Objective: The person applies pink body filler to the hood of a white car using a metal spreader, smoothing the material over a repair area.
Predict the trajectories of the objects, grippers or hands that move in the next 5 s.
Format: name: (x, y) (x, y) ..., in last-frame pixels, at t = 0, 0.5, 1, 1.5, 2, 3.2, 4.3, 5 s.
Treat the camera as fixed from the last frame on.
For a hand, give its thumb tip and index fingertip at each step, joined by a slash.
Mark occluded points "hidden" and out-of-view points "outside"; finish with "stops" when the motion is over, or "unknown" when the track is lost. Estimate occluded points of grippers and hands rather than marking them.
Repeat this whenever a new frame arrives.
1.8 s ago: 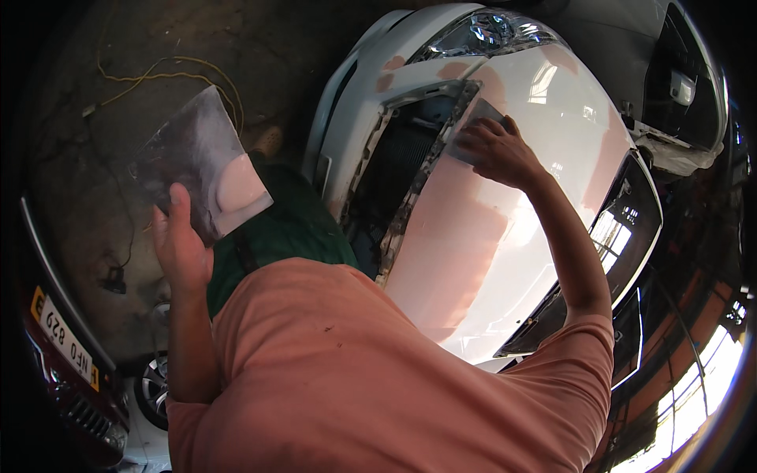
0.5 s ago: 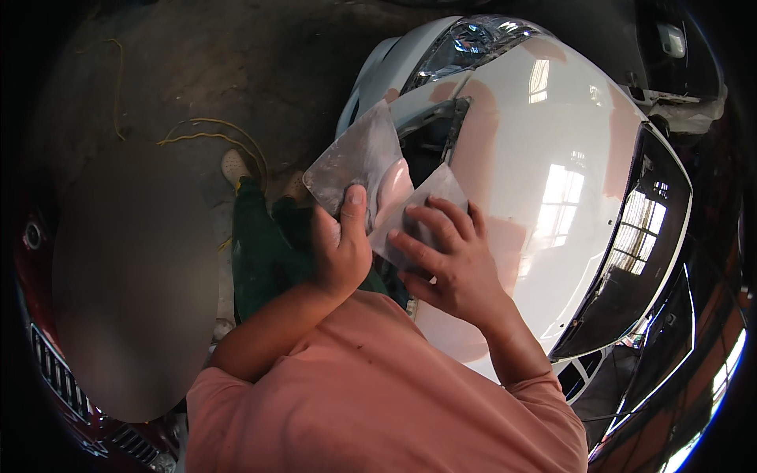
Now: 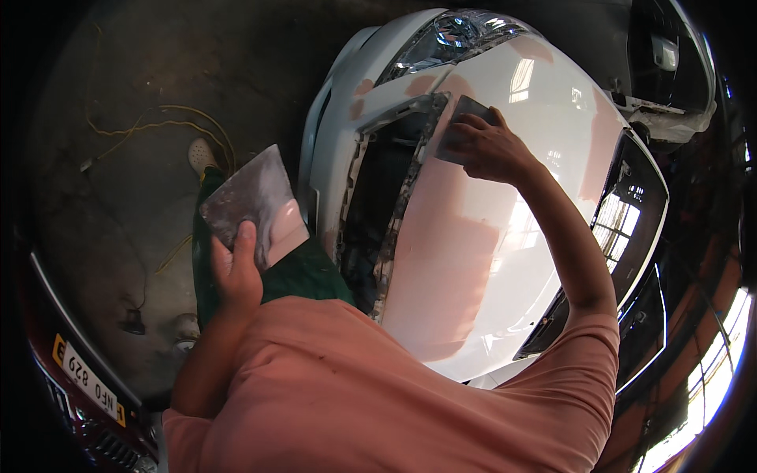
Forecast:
large metal filler mixing plate: (255, 209) (227, 210) (234, 212) (241, 218) (231, 238) (255, 380) (163, 254) (177, 253)
small metal spreader: (465, 131) (471, 125) (476, 126) (466, 169) (452, 201) (312, 448) (483, 190) (490, 125)
left hand: (243, 226)/(239, 200) (212, 226)/(213, 202) (218, 227)/(217, 200) (227, 233)/(225, 206) (214, 255)/(212, 225) (238, 391)/(243, 353) (148, 282)/(142, 243) (165, 264)/(162, 249)
right hand: (475, 163)/(451, 153) (482, 155)/(454, 144) (487, 160)/(463, 145) (470, 199)/(450, 181) (453, 233)/(437, 213) (305, 435)/(318, 467) (464, 205)/(450, 178) (473, 135)/(457, 116)

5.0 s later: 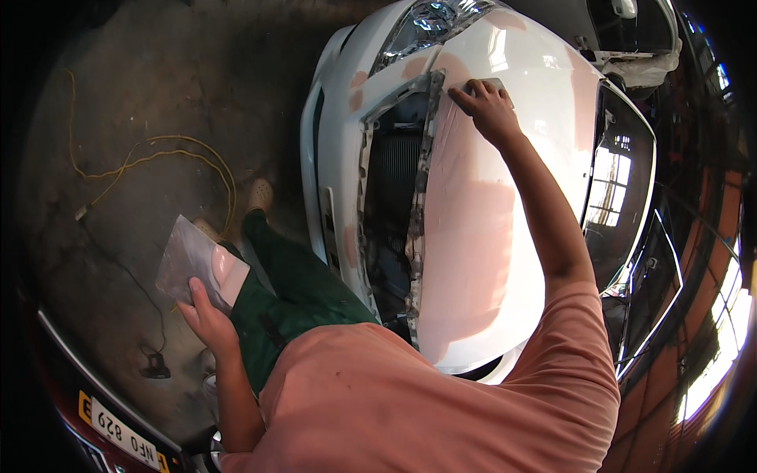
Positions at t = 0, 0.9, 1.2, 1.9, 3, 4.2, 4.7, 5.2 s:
large metal filler mixing plate: (200, 268) (192, 272) (191, 275) (195, 278) (344, 250) (228, 270) (271, 270) (352, 257)
small metal spreader: (485, 92) (491, 173) (484, 96) (466, 163) (419, 263) (457, 194) (437, 265) (440, 255)
left hand: (189, 280)/(182, 269) (180, 287)/(178, 272) (179, 289)/(176, 277) (186, 294)/(177, 276) (328, 242)/(331, 221) (207, 276)/(208, 253) (251, 267)/(257, 248) (329, 253)/(334, 231)
right hand: (471, 104)/(453, 89) (481, 189)/(460, 167) (469, 110)/(450, 91) (454, 184)/(435, 163) (425, 286)/(402, 273) (448, 212)/(433, 193) (448, 283)/(434, 259) (458, 269)/(437, 249)

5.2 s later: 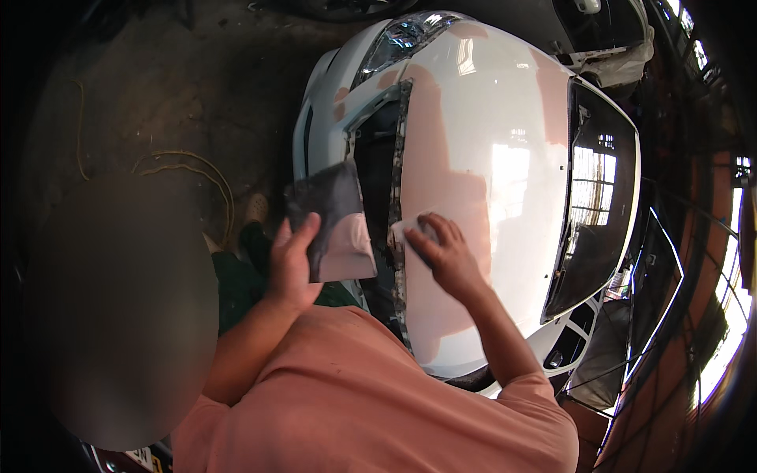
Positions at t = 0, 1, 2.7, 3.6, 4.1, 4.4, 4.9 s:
large metal filler mixing plate: (330, 222) (205, 256) (118, 91) (121, 81) (115, 84) (116, 83) (112, 105)
small metal spreader: (414, 234) (453, 252) (429, 107) (414, 182) (412, 220) (416, 188) (430, 123)
left hand: (310, 216)/(316, 203) (179, 261)/(188, 240) (99, 85)/(105, 85) (104, 76)/(113, 75) (100, 78)/(109, 77) (100, 78)/(110, 75) (95, 100)/(103, 98)
right hand: (432, 248)/(409, 227) (459, 260)/(447, 243) (436, 94)/(434, 84) (427, 182)/(422, 166) (424, 221)/(418, 207) (425, 178)/(420, 163) (440, 115)/(430, 98)

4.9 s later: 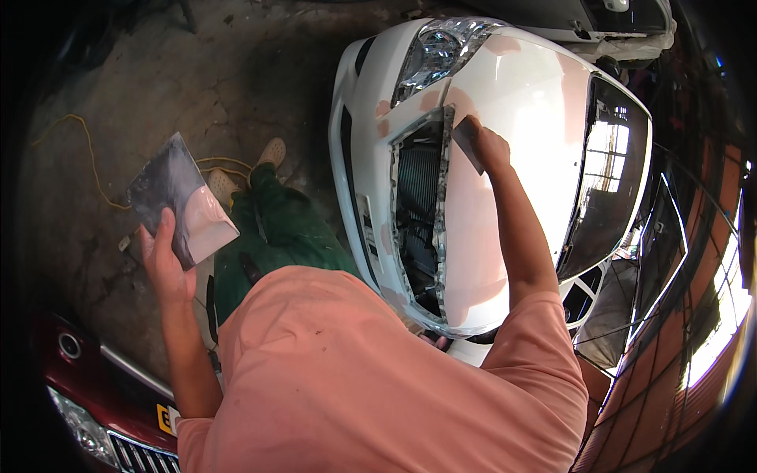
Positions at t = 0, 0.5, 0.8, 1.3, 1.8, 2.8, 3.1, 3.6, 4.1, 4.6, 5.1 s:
large metal filler mixing plate: (181, 202) (196, 189) (198, 187) (257, 144) (329, 50) (419, 8) (481, 35) (433, 280) (502, 348) (537, 290) (449, 302)
small metal spreader: (468, 144) (462, 204) (455, 237) (400, 195) (426, 113) (457, 91) (361, 233) (402, 339) (469, 375) (450, 332) (512, 307)
left hand: (163, 210)/(159, 191) (178, 196)/(175, 177) (178, 191)/(177, 172) (232, 140)/(239, 114) (320, 31)/(316, 14) outside/(408, 3) (504, 10)/(488, 22) (447, 274)/(445, 259) (499, 358)/(510, 336) (537, 304)/(546, 275) (453, 320)/(440, 299)
right hand: (478, 138)/(469, 119) (471, 197)/(459, 182) (462, 235)/(452, 219) (393, 221)/(411, 199) (416, 145)/(422, 109) (426, 109)/(462, 65) (337, 246)/(368, 218) (381, 347)/(416, 336) (452, 379)/(474, 378) (451, 342)/(451, 324) (527, 322)/(521, 297)

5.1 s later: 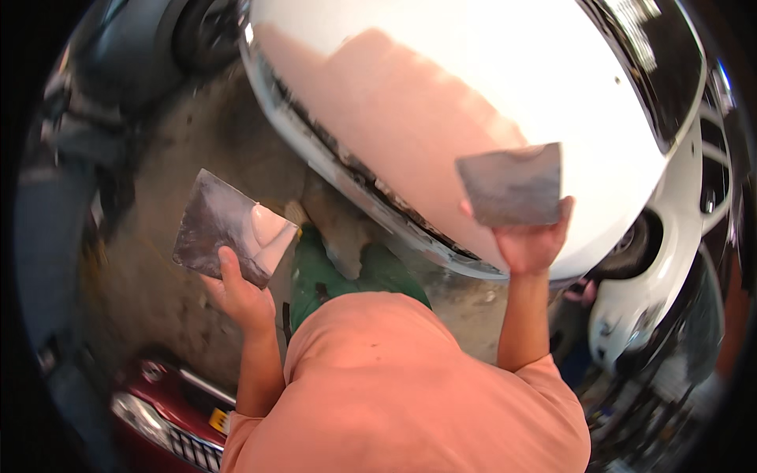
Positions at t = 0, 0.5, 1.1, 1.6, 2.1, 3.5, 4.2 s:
large metal filler mixing plate: (232, 229) (278, 326) (292, 336) (294, 335) (294, 332) (289, 271) (252, 282)
small metal spreader: (511, 187) (431, 180) (421, 182) (418, 179) (411, 165) (331, 257) (395, 147)
left hand: (222, 252)/(205, 230) (276, 340)/(265, 336) (292, 349)/(285, 345) (294, 348)/(288, 344) (293, 346)/(286, 343) (286, 284)/(283, 269) (248, 298)/(251, 291)
right hand: (572, 206)/(524, 157) (458, 206)/(441, 213) (452, 203)/(434, 209) (450, 201)/(432, 206) (445, 184)/(426, 190) (357, 290)/(317, 272) (423, 178)/(399, 177)

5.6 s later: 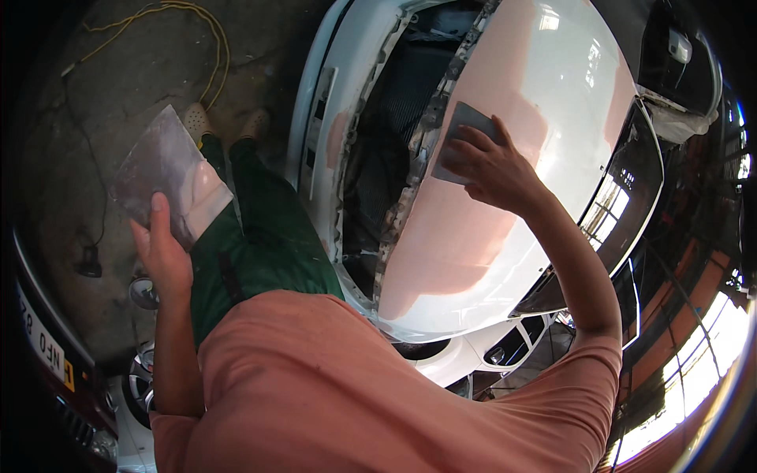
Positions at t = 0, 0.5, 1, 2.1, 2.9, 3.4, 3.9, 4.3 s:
large metal filler mixing plate: (169, 179) (180, 178) (212, 156) (336, 399) (190, 271) (172, 262) (179, 265) (175, 268)
small metal spreader: (465, 144) (470, 136) (511, 217) (418, 360) (480, 186) (481, 153) (482, 169) (478, 148)
left hand: (152, 196)/(150, 178) (164, 194)/(156, 173) (180, 170)/(189, 143) (323, 424)/(309, 389) (180, 294)/(168, 267) (164, 280)/(156, 259) (168, 281)/(167, 261) (163, 285)/(160, 265)
right hand: (470, 184)/(450, 165) (478, 176)/(455, 156) (489, 257)/(513, 206) (400, 362)/(405, 373) (468, 194)/(456, 167) (469, 166)/(458, 138) (469, 177)/(455, 150) (467, 158)/(453, 131)

